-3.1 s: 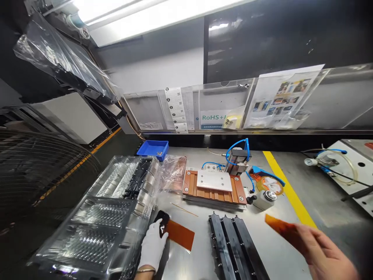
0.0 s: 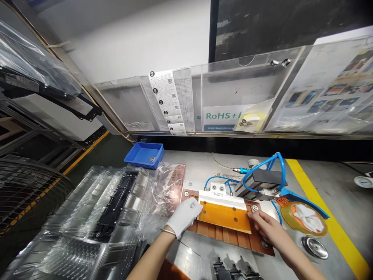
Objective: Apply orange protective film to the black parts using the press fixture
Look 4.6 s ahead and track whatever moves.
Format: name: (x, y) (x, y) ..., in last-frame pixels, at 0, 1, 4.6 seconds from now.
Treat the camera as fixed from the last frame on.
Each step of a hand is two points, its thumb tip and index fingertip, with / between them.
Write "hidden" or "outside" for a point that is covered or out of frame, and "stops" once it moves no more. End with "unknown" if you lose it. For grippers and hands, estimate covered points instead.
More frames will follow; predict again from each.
black plastic frame part: (221, 271) (221, 271) (218, 204)
left hand: (201, 206)/(196, 211) (200, 204)/(197, 207) (243, 249)/(235, 213)
right hand: (246, 211)/(255, 223) (246, 210)/(261, 221) (277, 260)/(271, 240)

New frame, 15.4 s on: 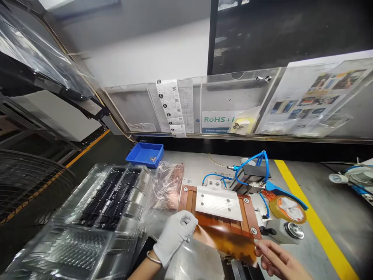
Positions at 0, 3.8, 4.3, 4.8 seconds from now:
orange protective film: (224, 241) (218, 208) hidden hidden
black plastic frame part: (240, 272) (215, 224) (217, 214) (218, 204)
left hand: (195, 220)/(194, 225) (217, 240)/(210, 232) unknown

